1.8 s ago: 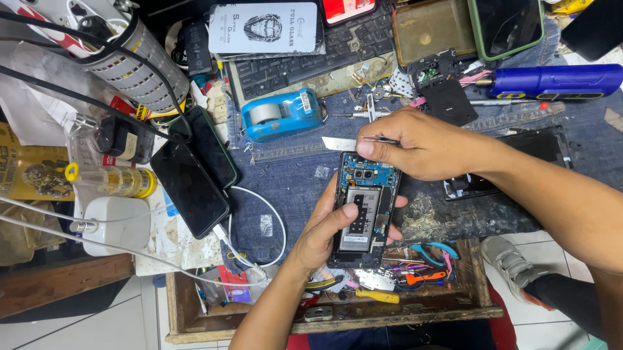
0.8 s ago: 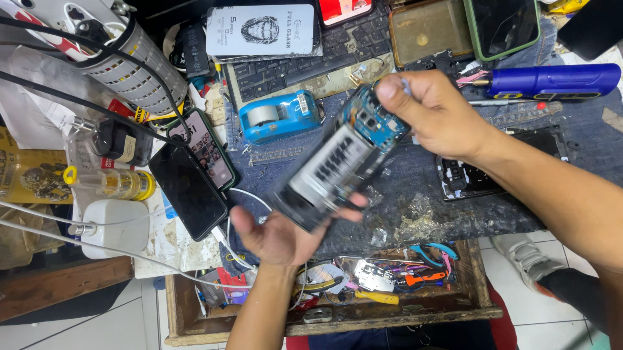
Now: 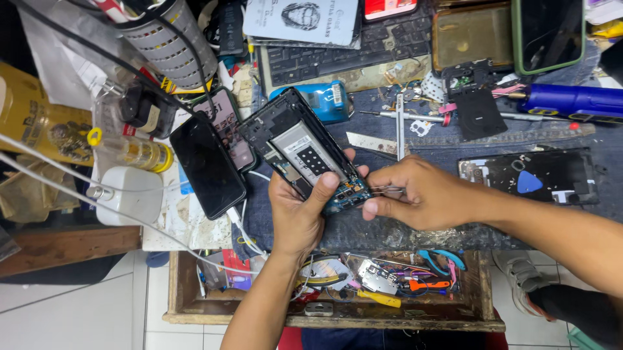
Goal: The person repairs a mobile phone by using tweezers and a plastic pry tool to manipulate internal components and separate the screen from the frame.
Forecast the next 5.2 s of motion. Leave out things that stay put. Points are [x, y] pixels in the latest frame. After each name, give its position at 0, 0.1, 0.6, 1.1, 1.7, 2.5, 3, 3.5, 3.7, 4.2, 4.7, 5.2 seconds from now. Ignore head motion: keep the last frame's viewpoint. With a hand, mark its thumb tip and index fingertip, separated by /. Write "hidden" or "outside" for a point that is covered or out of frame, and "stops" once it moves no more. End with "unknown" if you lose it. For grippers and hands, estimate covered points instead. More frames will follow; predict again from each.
opened smartphone with exposed battery: [304, 154] [303, 147] [294, 146] [297, 148] [300, 149] [300, 150] [310, 155] [319, 159] [317, 162] [310, 162] [314, 162] [316, 162]
light blue metal tweezers: [388, 191] [386, 192] [394, 144] [424, 172] [433, 130] [432, 135] [434, 145] [433, 147] [433, 145] [429, 174] [424, 179] [421, 182]
left hand: [334, 174]/[332, 149] [341, 180]/[327, 147] [335, 175]/[313, 143] [336, 177]/[315, 146] [339, 179]/[316, 146] [339, 179]/[316, 147] [347, 186]/[330, 148] [356, 192]/[337, 150] [354, 194]/[335, 152] [347, 193]/[330, 161] [345, 188]/[326, 163] [347, 186]/[326, 163]
right hand: [370, 210]/[375, 214] [366, 210]/[371, 213] [398, 155]/[370, 127] [390, 165]/[371, 148] [383, 160]/[380, 150] [382, 159]/[385, 145] [380, 163]/[388, 155] [379, 158]/[390, 150] [377, 161]/[387, 152] [377, 185]/[393, 176] [374, 187]/[386, 181] [373, 186]/[385, 183]

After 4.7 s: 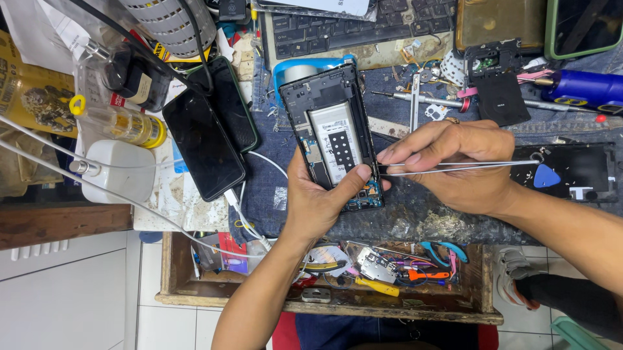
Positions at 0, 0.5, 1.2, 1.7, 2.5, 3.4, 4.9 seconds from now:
light blue metal tweezers: [459, 166] [454, 170] [458, 167] [458, 168] [454, 175] [448, 187] [432, 209]
right hand: [400, 171]/[416, 166] [398, 170]/[413, 168] [399, 168]/[412, 162] [399, 167]/[412, 163] [397, 173]/[414, 172] [386, 173]/[412, 169] [388, 179]/[403, 173]

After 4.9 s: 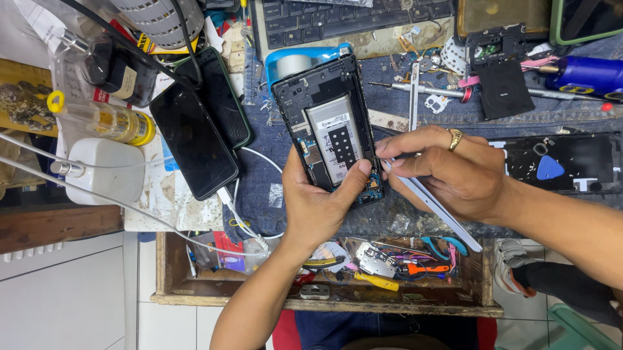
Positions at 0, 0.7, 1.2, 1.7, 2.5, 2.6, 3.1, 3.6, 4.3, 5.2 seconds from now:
light blue metal tweezers: [431, 203] [429, 204] [434, 200] [438, 198] [437, 192] [438, 191] [446, 184] [440, 191] [435, 197] [441, 192]

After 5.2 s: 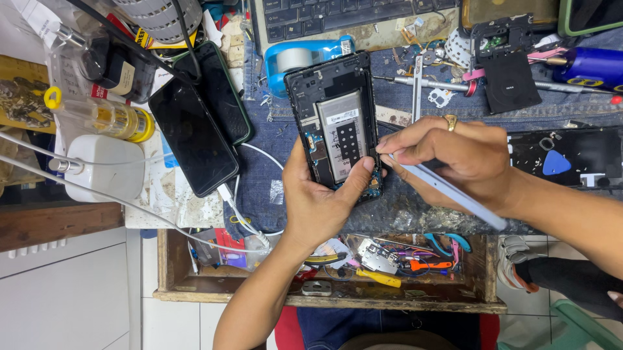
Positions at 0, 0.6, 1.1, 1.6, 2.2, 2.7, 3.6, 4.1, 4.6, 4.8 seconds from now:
opened smartphone with exposed battery: [335, 128] [335, 130] [337, 133] [330, 129] [297, 154] [296, 157] [316, 130] [320, 129] [328, 131] [327, 130]
light blue metal tweezers: [446, 189] [448, 190] [457, 181] [473, 161] [486, 173] [494, 174] [440, 196] stops
left hand: [369, 159]/[345, 130] [369, 161]/[346, 130] [370, 162]/[349, 133] [367, 162]/[346, 130] [281, 185]/[320, 148] [271, 195]/[320, 157] [359, 162]/[334, 135] [362, 161]/[335, 134] [364, 161]/[338, 132] [364, 159]/[339, 131]
right hand: [386, 164]/[408, 158] [387, 167]/[409, 161] [389, 161]/[413, 159] [400, 155]/[416, 148] [404, 158]/[425, 147] [408, 160]/[431, 146] [388, 167]/[399, 159] stops

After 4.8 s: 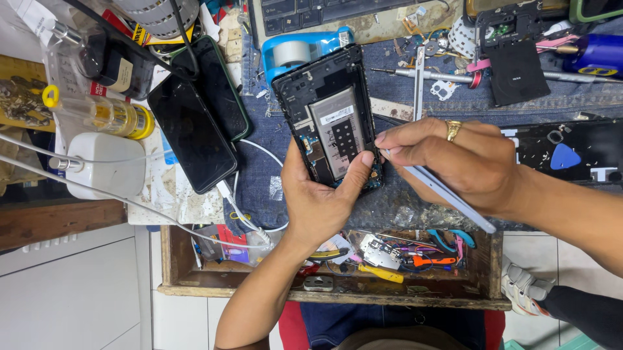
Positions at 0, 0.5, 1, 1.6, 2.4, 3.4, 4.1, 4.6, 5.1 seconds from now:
light blue metal tweezers: [441, 190] [447, 187] [453, 183] [456, 183] [458, 182] [455, 185] [461, 186] stops
right hand: [389, 158]/[403, 152] [391, 159]/[406, 152] [393, 164]/[405, 155] [393, 162]/[411, 158] [392, 163]/[415, 159] stops

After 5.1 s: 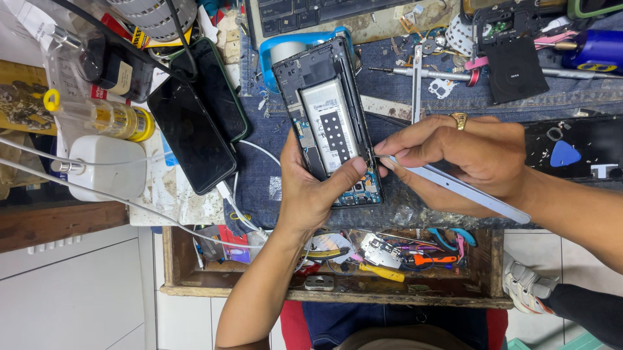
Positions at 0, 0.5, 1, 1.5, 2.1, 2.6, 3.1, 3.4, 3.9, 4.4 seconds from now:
light blue metal tweezers: [457, 186] [461, 187] [457, 181] [453, 181] [442, 192] [439, 192] [448, 187] [450, 186] [449, 186] [461, 176]
right hand: [388, 168]/[413, 159] [388, 168]/[417, 161] [388, 162]/[414, 158] [386, 161]/[413, 155] [389, 159]/[406, 156] [391, 156]/[401, 153] [389, 160]/[407, 155] stops

